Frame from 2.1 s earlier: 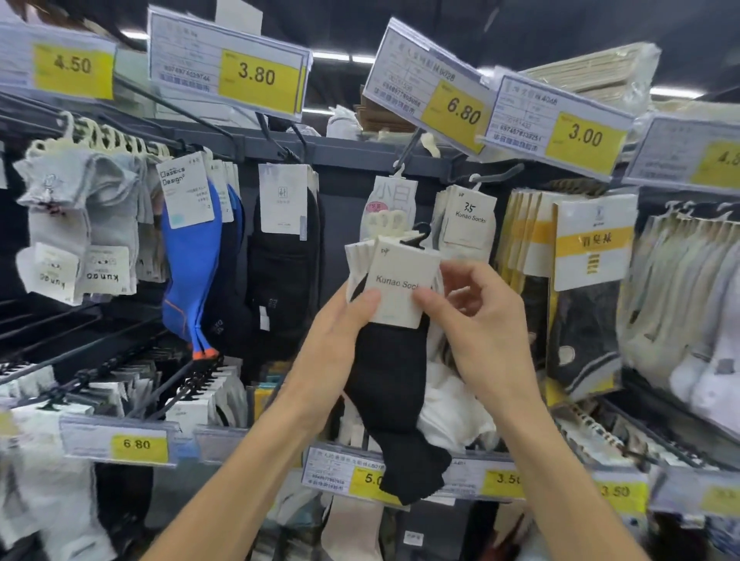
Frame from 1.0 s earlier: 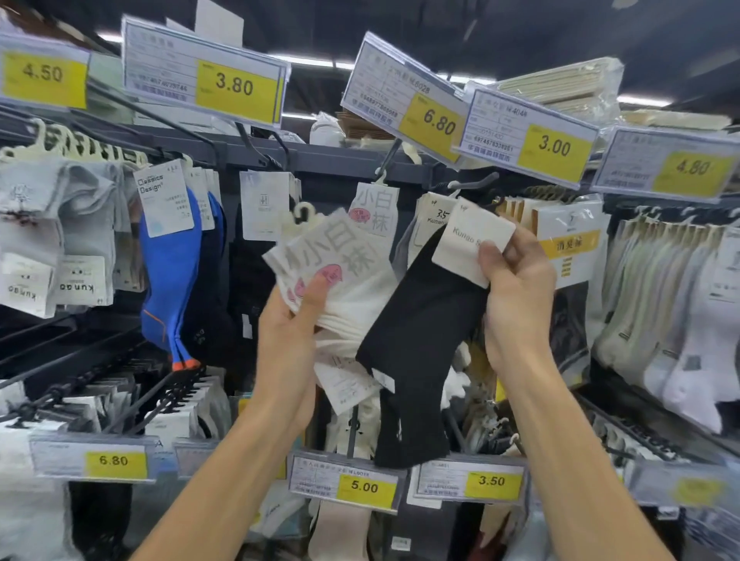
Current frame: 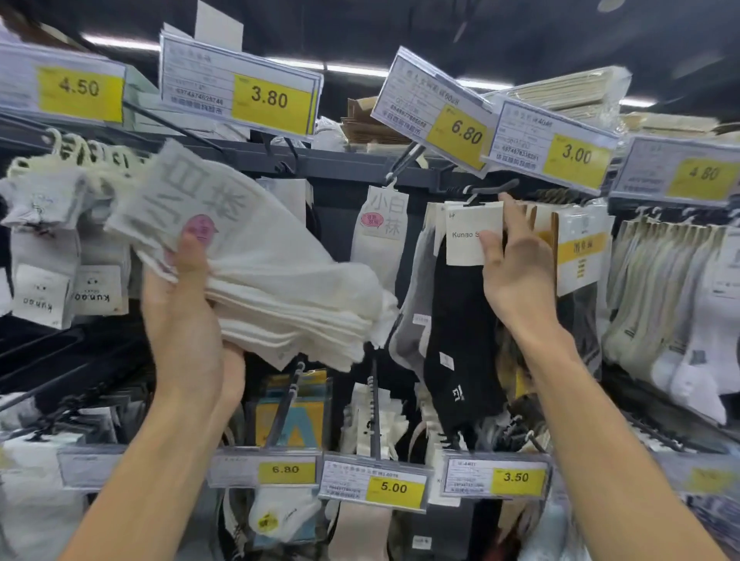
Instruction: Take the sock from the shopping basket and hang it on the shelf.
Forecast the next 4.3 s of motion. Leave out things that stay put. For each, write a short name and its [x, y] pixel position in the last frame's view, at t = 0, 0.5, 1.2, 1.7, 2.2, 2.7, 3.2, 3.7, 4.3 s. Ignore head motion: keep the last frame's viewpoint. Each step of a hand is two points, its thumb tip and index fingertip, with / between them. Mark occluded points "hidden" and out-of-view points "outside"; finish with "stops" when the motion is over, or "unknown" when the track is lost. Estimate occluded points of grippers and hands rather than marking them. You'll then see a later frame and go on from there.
black Kunao socks with white label: [465, 312] [474, 275] stops
white socks with pink-logo labels: [260, 266] [379, 331] [403, 318] [388, 273] [376, 253] [360, 257] stops
white socks with pink-logo labels: [254, 307] [354, 355] [336, 329] [329, 340] [332, 340] [378, 321] [328, 371] [346, 427] [389, 367]
left hand: [186, 235]/[187, 215] [361, 273]/[362, 249] [319, 254]/[342, 242] [297, 259]/[318, 245] [307, 257]/[327, 244] [351, 288]/[349, 269] [285, 270]/[287, 268] [245, 236]/[238, 228] [317, 269]/[335, 262]
right hand: [488, 230]/[505, 191] [371, 274]/[391, 245] [422, 249]/[420, 241] [406, 208]/[417, 186] [393, 232]/[407, 197] [413, 232]/[418, 214] [433, 282]/[416, 275] [325, 369]/[318, 360] [397, 312]/[392, 310]

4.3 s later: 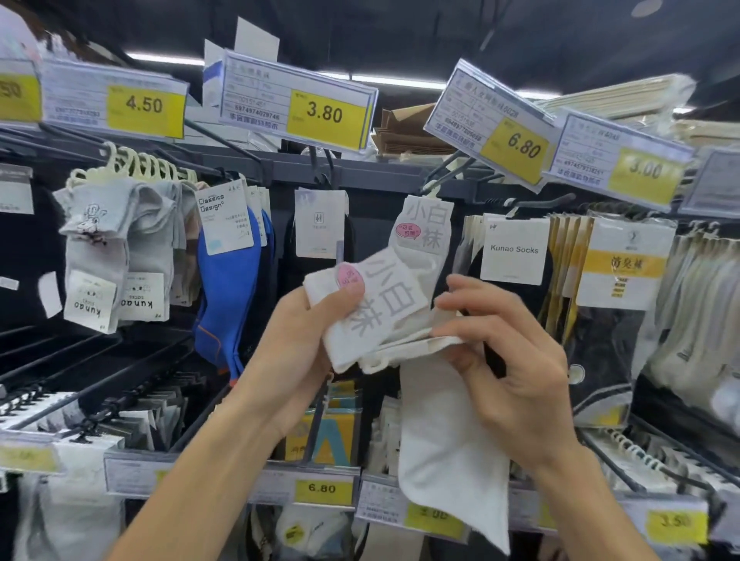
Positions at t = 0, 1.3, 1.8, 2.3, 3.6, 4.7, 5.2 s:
white socks with pink-logo labels: [434, 387] [446, 293] [410, 283] hidden hidden hidden hidden
left hand: [361, 284]/[377, 276] [422, 372]/[399, 327] [416, 409]/[409, 391] outside unknown
right hand: [443, 330]/[437, 328] [465, 229]/[468, 210] [433, 281]/[450, 233] outside unknown

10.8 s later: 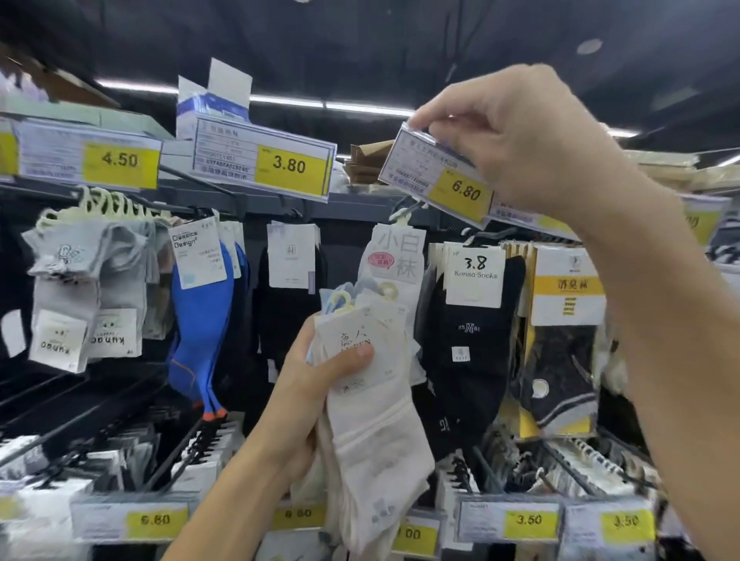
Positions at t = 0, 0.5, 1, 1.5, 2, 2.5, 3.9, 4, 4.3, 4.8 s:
pale pink Luren socks: [372, 428] [377, 420] [382, 431] [399, 441] [403, 428] [403, 456] outside outside outside [10, 273]
cream and pale blue Luren socks: [341, 303] [348, 301] [346, 307] [358, 313] [358, 300] [372, 320] outside outside outside outside
light blue Luren socks: [328, 301] [335, 300] [331, 306] [342, 313] [344, 300] [347, 329] outside outside outside outside
6.80 price tag holder: [439, 176] [445, 184] [443, 188] [436, 192] [439, 178] [440, 177] hidden hidden hidden hidden
left hand: [370, 352]/[359, 317] [378, 353]/[367, 316] [376, 360]/[366, 324] [393, 367]/[378, 330] [392, 355]/[378, 317] [393, 367]/[379, 324] outside outside outside outside
right hand: [439, 114]/[411, 122] [423, 150]/[398, 151] [430, 158]/[393, 166] [430, 170]/[403, 157] [447, 141]/[425, 99] [370, 406]/[409, 345] outside outside [0, 234]/[39, 205] [69, 240]/[92, 208]

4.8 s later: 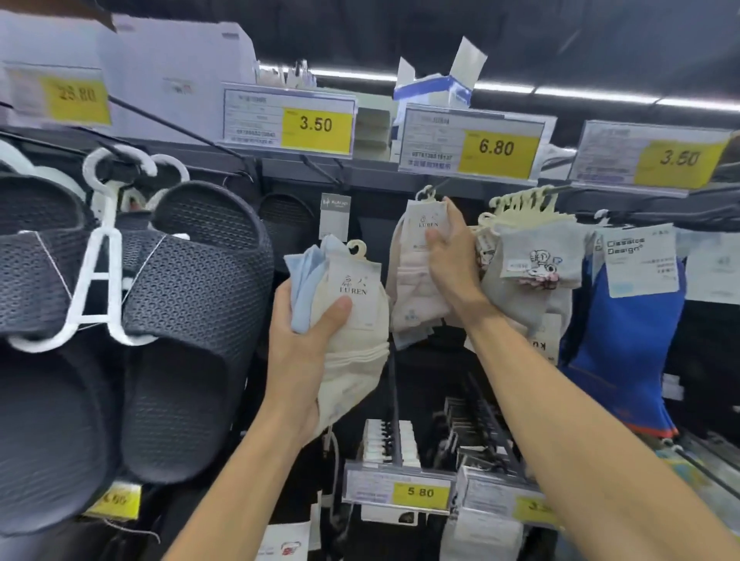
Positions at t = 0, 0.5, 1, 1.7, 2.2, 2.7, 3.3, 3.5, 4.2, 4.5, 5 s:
pale pink Luren socks: [419, 268] [424, 237] [424, 237] [424, 237] [424, 237] hidden hidden hidden hidden hidden hidden
cream and pale blue Luren socks: [350, 335] [376, 341] [393, 336] [429, 322] [431, 292] [426, 264] [428, 244] [428, 244] [428, 244] hidden hidden
light blue Luren socks: [306, 283] [330, 271] [328, 258] [362, 287] [339, 279] [357, 327] [385, 323] [413, 318] [439, 274] [425, 285] hidden
left hand: [348, 298]/[324, 272] [355, 288]/[340, 258] [362, 278]/[339, 247] [384, 292]/[358, 249] [330, 251]/[312, 220] [347, 262]/[358, 257] [389, 269]/[399, 262] [398, 274]/[402, 264] [440, 351]/[433, 330] [431, 385]/[419, 400] outside
right hand: [433, 235]/[443, 203] [383, 300]/[392, 274] [400, 297]/[411, 262] [450, 274]/[458, 250] [460, 245]/[461, 222] [442, 228]/[446, 205] [433, 245]/[431, 211] [448, 250]/[451, 215] [475, 212]/[465, 178] [459, 229]/[446, 181] outside

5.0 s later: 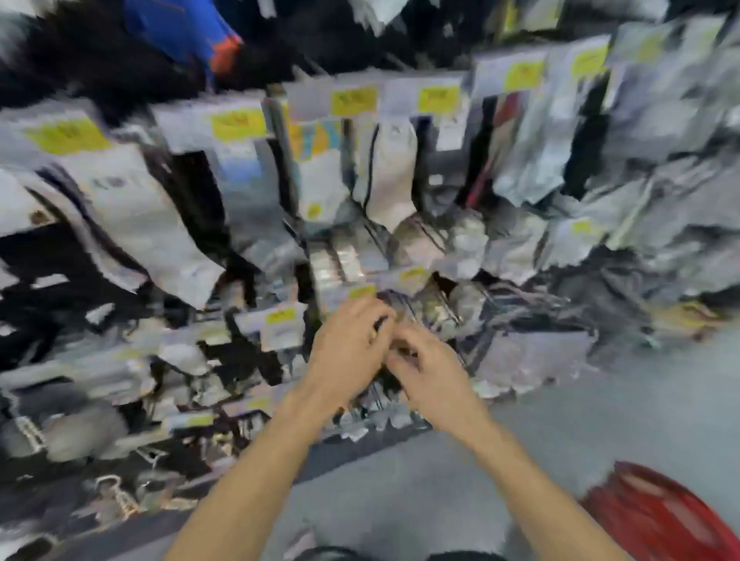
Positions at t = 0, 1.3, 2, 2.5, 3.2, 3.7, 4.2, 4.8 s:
stack of grey, white and black ankle socks: hidden outside [615, 545] outside hidden hidden hidden outside
left hand: [386, 316]/[388, 320] outside outside/[602, 545] outside unknown
right hand: [386, 355]/[373, 334] outside outside outside unknown

